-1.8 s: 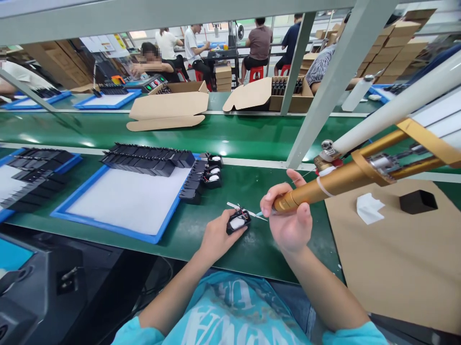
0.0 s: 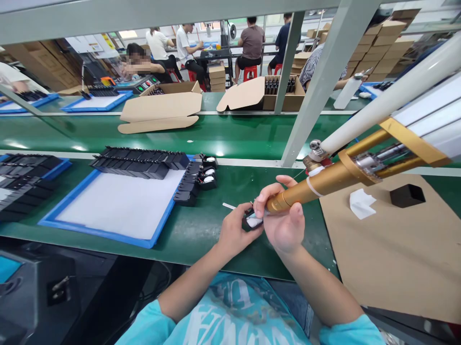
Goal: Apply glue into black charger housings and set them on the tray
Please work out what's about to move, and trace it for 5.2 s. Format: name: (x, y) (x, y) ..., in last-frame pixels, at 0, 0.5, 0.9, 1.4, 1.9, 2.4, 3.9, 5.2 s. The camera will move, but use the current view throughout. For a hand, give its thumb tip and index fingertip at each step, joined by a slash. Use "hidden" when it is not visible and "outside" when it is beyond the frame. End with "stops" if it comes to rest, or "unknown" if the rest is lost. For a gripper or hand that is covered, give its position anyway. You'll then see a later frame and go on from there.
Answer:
black charger housing: (252, 219) (239, 221) (240, 218) (241, 219) (239, 221) (241, 223) (162, 168) hidden
left hand: (260, 225)/(255, 211) (244, 228)/(242, 214) (245, 216)/(250, 208) (242, 220)/(252, 206) (246, 223)/(247, 216) (246, 224)/(249, 212) (171, 170)/(165, 158) (205, 190)/(212, 185)
right hand: (298, 201)/(280, 182) (298, 196)/(284, 176) (296, 196)/(285, 177) (295, 195)/(285, 178) (295, 193)/(285, 176) (295, 192)/(285, 175) (297, 190)/(284, 169) (294, 188)/(285, 170)

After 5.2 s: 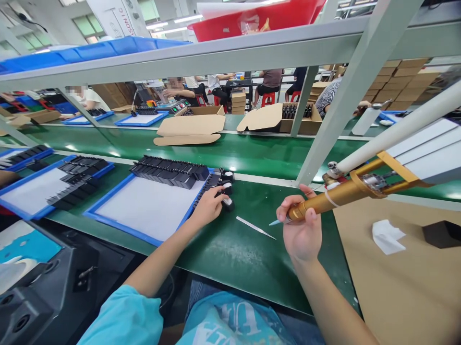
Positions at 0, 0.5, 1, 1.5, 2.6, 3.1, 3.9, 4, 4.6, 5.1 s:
black charger housing: (226, 202) (227, 203) (245, 254) (243, 245) (251, 234) (265, 238) (253, 234) (248, 238) stops
left hand: (222, 201)/(229, 197) (232, 209)/(230, 182) (247, 277)/(252, 226) (246, 255)/(249, 237) (256, 241)/(254, 227) (272, 244)/(269, 229) (259, 242)/(255, 231) (253, 245)/(251, 235) (250, 241)/(260, 231) (257, 240)/(260, 234)
right hand: (310, 207)/(302, 189) (310, 207)/(302, 189) (311, 208)/(301, 194) (312, 214)/(299, 194) (318, 220)/(297, 196) (319, 220)/(297, 195) (318, 218)/(297, 195) (317, 216)/(298, 194) stops

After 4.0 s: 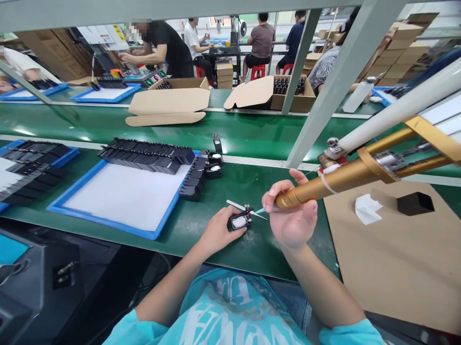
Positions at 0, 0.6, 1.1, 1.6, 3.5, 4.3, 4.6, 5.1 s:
gold glue dispenser: (359, 172) (358, 171) (356, 171) (354, 171) (332, 178) (358, 168) (357, 173) (360, 173)
black charger housing: (218, 145) (218, 145) (218, 145) (218, 145) (160, 122) (231, 225) (231, 227) (242, 215)
left hand: (244, 228)/(242, 218) (241, 223)/(250, 214) (248, 222)/(250, 216) (244, 222)/(246, 210) (171, 124)/(165, 119) (232, 227)/(232, 210) (235, 229)/(235, 217) (246, 223)/(245, 208)
right hand: (314, 198)/(292, 174) (313, 196)/(294, 173) (311, 195)/(294, 175) (310, 195)/(294, 174) (319, 186)/(305, 165) (306, 191)/(299, 172) (305, 196)/(293, 177) (312, 201)/(291, 177)

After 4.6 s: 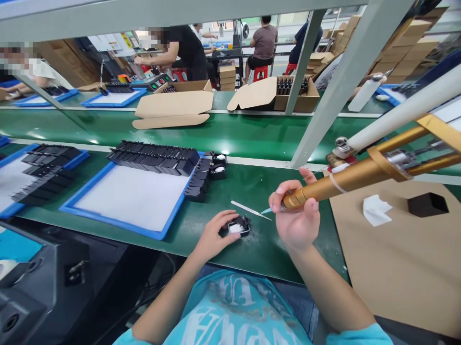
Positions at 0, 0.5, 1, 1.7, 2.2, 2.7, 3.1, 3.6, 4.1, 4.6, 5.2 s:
black charger housing: (237, 227) (247, 216) (251, 214) (264, 217) (265, 217) (252, 213) (241, 221) (243, 224) (242, 226) (232, 218) (157, 187)
left hand: (240, 230)/(240, 218) (252, 224)/(250, 209) (254, 222)/(254, 208) (268, 224)/(269, 210) (272, 224)/(269, 210) (256, 221)/(255, 209) (250, 227)/(252, 211) (246, 224)/(255, 214) (251, 227)/(255, 218) (227, 203)/(235, 198) (161, 186)/(151, 171)
right hand: (312, 196)/(300, 178) (320, 201)/(298, 178) (323, 199)/(302, 183) (324, 198)/(303, 172) (324, 199)/(300, 177) (323, 196)/(302, 173) (321, 195)/(303, 172) (321, 194)/(308, 172) (322, 192)/(314, 173) (324, 191)/(313, 171) (323, 190)/(309, 170)

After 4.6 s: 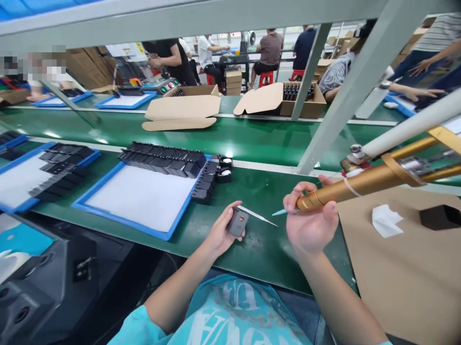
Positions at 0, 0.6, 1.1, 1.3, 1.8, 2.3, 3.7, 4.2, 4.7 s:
gold glue dispenser: (383, 176) (378, 178) (380, 175) (376, 177) (370, 178) (375, 175) (383, 186) stops
black charger housing: (238, 222) (165, 188) stops
black charger housing: (225, 175) (225, 175) (225, 175) (225, 175) (232, 184) (256, 233) (252, 227) (256, 225) (259, 224)
left hand: (233, 208)/(240, 202) (169, 187)/(160, 173) (224, 179)/(222, 163) (227, 181)/(227, 169) (228, 184)/(236, 188) (249, 258)/(269, 264) (258, 233)/(253, 218) (261, 231)/(259, 217) (262, 230)/(263, 215)
right hand: (334, 200)/(322, 179) (332, 198)/(318, 178) (332, 199)/(318, 179) (332, 198)/(319, 178) (330, 197)/(318, 179) (331, 198)/(318, 180) (336, 212)/(307, 190) (336, 211)/(310, 196) (338, 210)/(309, 181)

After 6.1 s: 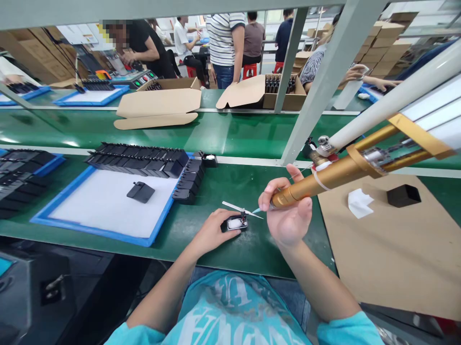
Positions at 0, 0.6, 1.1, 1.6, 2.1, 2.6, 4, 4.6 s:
black charger housing: (235, 223) (236, 225) (236, 226) (234, 226) (151, 195) stops
black charger housing: hidden hidden (254, 142) (254, 142) (254, 142) (254, 142) (228, 227) (237, 220)
left hand: (240, 230)/(242, 214) (243, 226)/(249, 222) (244, 225)/(251, 218) (246, 230)/(249, 220) (160, 195)/(154, 186) (200, 158)/(193, 142) (227, 237)/(235, 213) (243, 224)/(240, 209)
right hand: (308, 195)/(290, 169) (307, 194)/(291, 170) (306, 194)/(291, 173) (305, 194)/(289, 173) (305, 193)/(286, 170) (304, 187)/(296, 165) (304, 190)/(295, 171) (309, 201)/(287, 180)

